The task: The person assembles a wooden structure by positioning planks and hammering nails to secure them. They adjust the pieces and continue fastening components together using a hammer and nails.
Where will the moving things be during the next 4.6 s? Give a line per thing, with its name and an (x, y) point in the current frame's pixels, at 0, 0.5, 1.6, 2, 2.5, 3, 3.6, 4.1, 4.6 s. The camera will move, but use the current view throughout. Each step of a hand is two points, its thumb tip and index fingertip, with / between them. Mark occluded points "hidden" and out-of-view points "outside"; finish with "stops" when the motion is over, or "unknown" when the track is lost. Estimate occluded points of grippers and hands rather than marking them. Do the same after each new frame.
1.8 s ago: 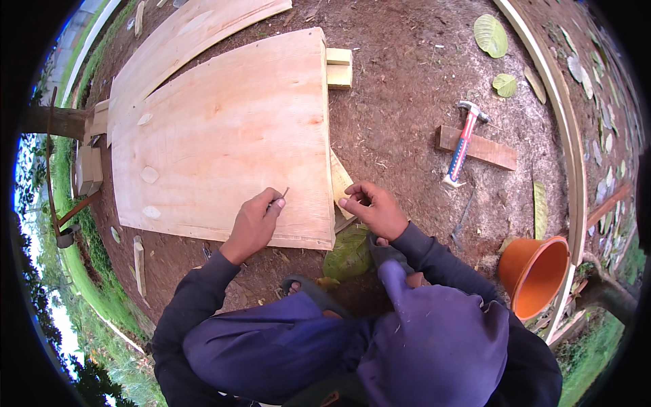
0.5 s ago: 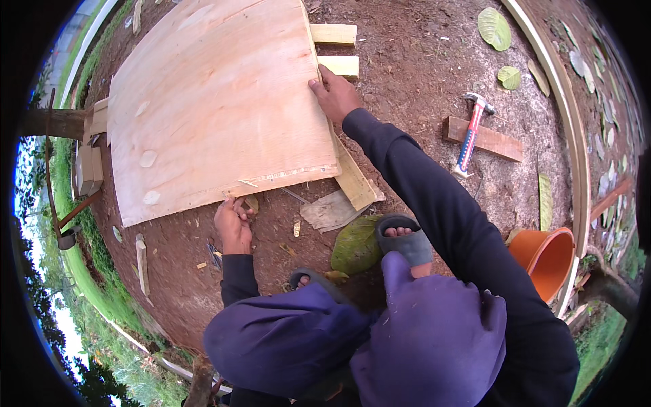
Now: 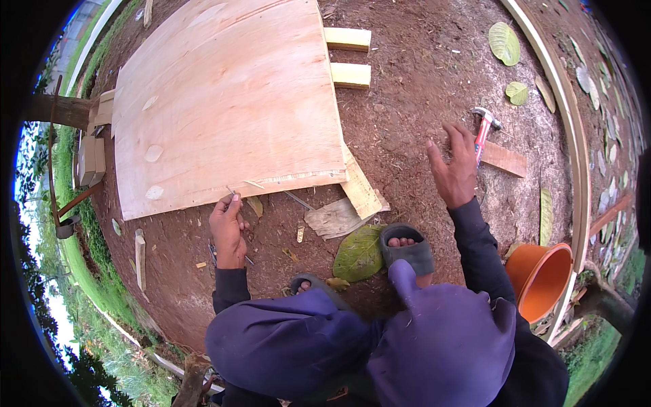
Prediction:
claw hammer with red and blue handle: (482, 134) (482, 147) (402, 83) (374, 18) outside outside outside outside outside
small steel nail: (231, 191) (296, 100) (299, 20) (302, 22) (307, 22) (311, 21) (314, 22) stops
left hand: (236, 193)/(238, 195) (300, 106)/(297, 112) (303, 22)/(303, 23) (305, 23)/(304, 23) (309, 24)/(308, 24) (312, 24)/(310, 24) (313, 23)/(312, 23) (285, 21)/(288, 25) (281, 24)/(285, 27)
right hand: (429, 146)/(445, 126) (471, 167)/(473, 167) (406, 149)/(406, 146) (384, 91)/(386, 80) (359, 38)/(364, 29) (361, 34)/(366, 24) (359, 30)/(365, 25) (359, 6)/outside outside

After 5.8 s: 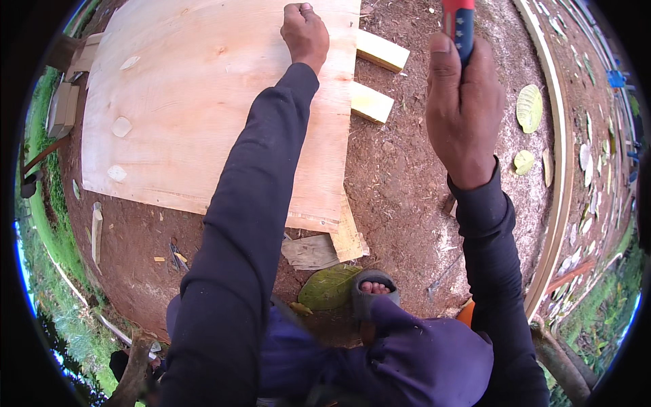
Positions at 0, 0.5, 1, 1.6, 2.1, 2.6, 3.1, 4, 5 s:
claw hammer with red and blue handle: (460, 12) (538, 25) (396, 51) (461, 125) (429, 161) (433, 174) (416, 202) (382, 197) (385, 191)
small steel nail: hidden hidden hidden (403, 161) (407, 203) (404, 211) (320, 145) (338, 150) (340, 154)
left hand: (309, 4)/(311, 8) (311, 5)/(313, 10) (311, 6)/(314, 7) (398, 129)/(402, 124) (405, 188)/(413, 177) (402, 218)/(403, 217) (325, 152)/(322, 148) (336, 153)/(334, 148) (295, 140)/(294, 133)
right hand: (432, 52)/(446, 65) (442, 53)/(456, 64) (410, 91)/(426, 96) (411, 169)/(411, 169) (398, 213)/(396, 214) (404, 221)/(405, 224) (396, 250)/(397, 250) (395, 251)/(412, 246) (405, 241)/(419, 238)

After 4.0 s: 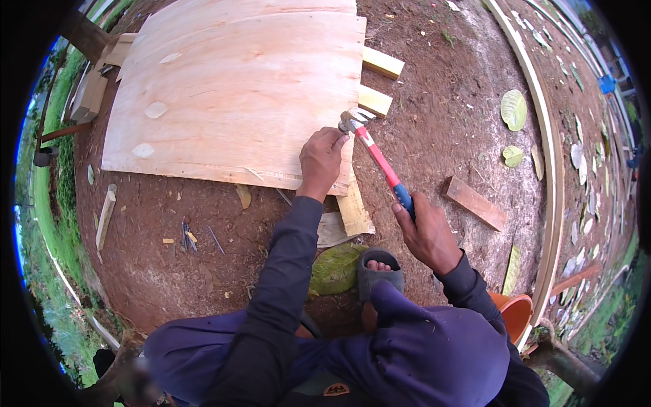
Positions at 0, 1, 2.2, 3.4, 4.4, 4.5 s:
claw hammer with red and blue handle: (381, 163) (383, 160) (561, 224) (566, 192) (382, 173) (383, 174)
left hand: (344, 138)/(342, 135) (311, 127)/(310, 122) (304, 130)/(302, 124) (284, 133)/(289, 123) (302, 134)/(302, 128) (303, 135)/(304, 129)
right hand: (396, 210)/(410, 207) (404, 204)/(417, 201) (464, 217)/(461, 197) (448, 204)/(445, 197) (395, 214)/(408, 214) (394, 216)/(407, 215)

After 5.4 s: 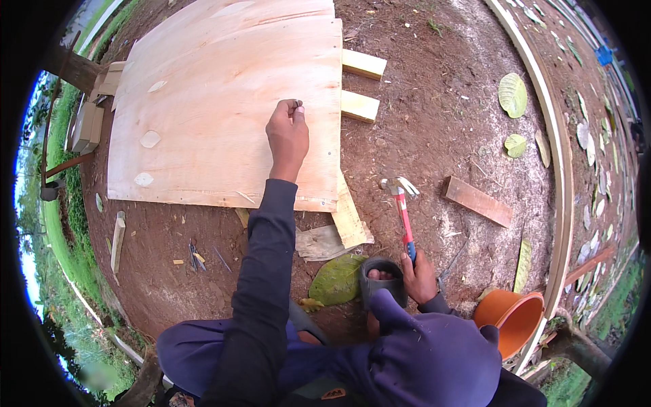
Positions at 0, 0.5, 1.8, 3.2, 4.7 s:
claw hammer with red and blue handle: (404, 220) (405, 211) (365, 97) (522, 27) (423, 121)
small steel nail: (299, 104) (326, 90) (335, 91) (333, 93) hidden
left hand: (300, 110)/(300, 106) (326, 91)/(325, 90) (333, 94)/(330, 90) (306, 94)/(312, 91) (306, 92)/(313, 90)
right hand: (403, 256)/(411, 261) (403, 248)/(411, 253) (382, 153)/(399, 153) (441, 104)/(443, 105) (395, 152)/(409, 150)

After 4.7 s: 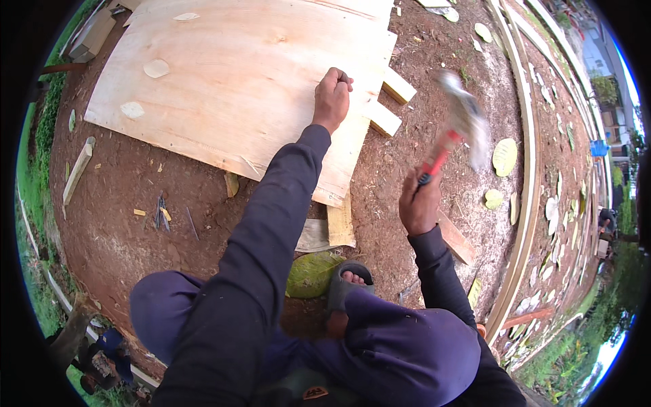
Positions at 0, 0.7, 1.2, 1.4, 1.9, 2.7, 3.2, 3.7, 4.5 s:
plywood panel with timber frame: (252, 75) (252, 75) (252, 75) (252, 75) (252, 75) (236, 84) (238, 84) (233, 81) (246, 73)
claw hammer with red and blue handle: (440, 155) (419, 140) (396, 195) (404, 243) (410, 243) (412, 258) stops
left hand: (341, 88)/(347, 89) (335, 88)/(343, 90) (327, 84)/(333, 84) (322, 78)/(327, 77) (202, 99)/(201, 102) (173, 137)/(177, 144) (172, 135)/(179, 142) (169, 137)/(179, 142) (168, 141)/(179, 153)
right hand: (409, 172)/(418, 174) (400, 181)/(410, 188) (384, 231)/(393, 232) (399, 275)/(408, 271) (404, 260)/(413, 254) (344, 168)/(352, 163) (351, 154)/(350, 156) (350, 142)/(368, 136) (367, 89)/(373, 95)

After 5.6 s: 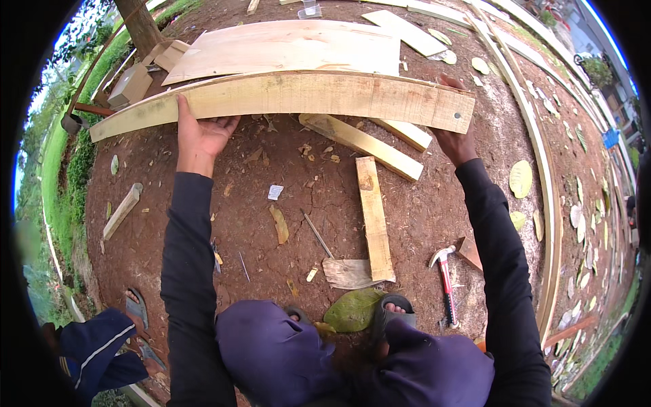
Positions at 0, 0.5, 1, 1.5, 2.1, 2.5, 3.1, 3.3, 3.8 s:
plywood panel with timber frame: (285, 92) (310, 114) (302, 145) (292, 127) (235, 146) (201, 202) (201, 214) (204, 207) (242, 137)
short yellow timber block with dark knot: (364, 144) (364, 144) hidden hidden (351, 144) (339, 148) (350, 129) (352, 131) (413, 187)
short yellow timber block: (403, 132) (403, 132) (403, 132) (403, 132) (403, 132) (403, 132) (404, 111) (402, 113) (457, 175)
left hand: (182, 91)/(207, 92) (150, 76)/(159, 83) (106, 99)/(115, 102) (95, 85)/(96, 90) (77, 135)/(93, 96) (69, 137)/(81, 109) (82, 131)/(85, 112) (97, 115)/(99, 97) (79, 112)/(86, 90)
right hand: (419, 113)/(436, 82) (488, 137)/(488, 120) (476, 171)/(483, 133) (483, 149)/(478, 91) (398, 174)/(412, 154) (368, 163)/(381, 138) (381, 156)/(398, 112) (386, 161)/(402, 121) (435, 226)/(452, 212)

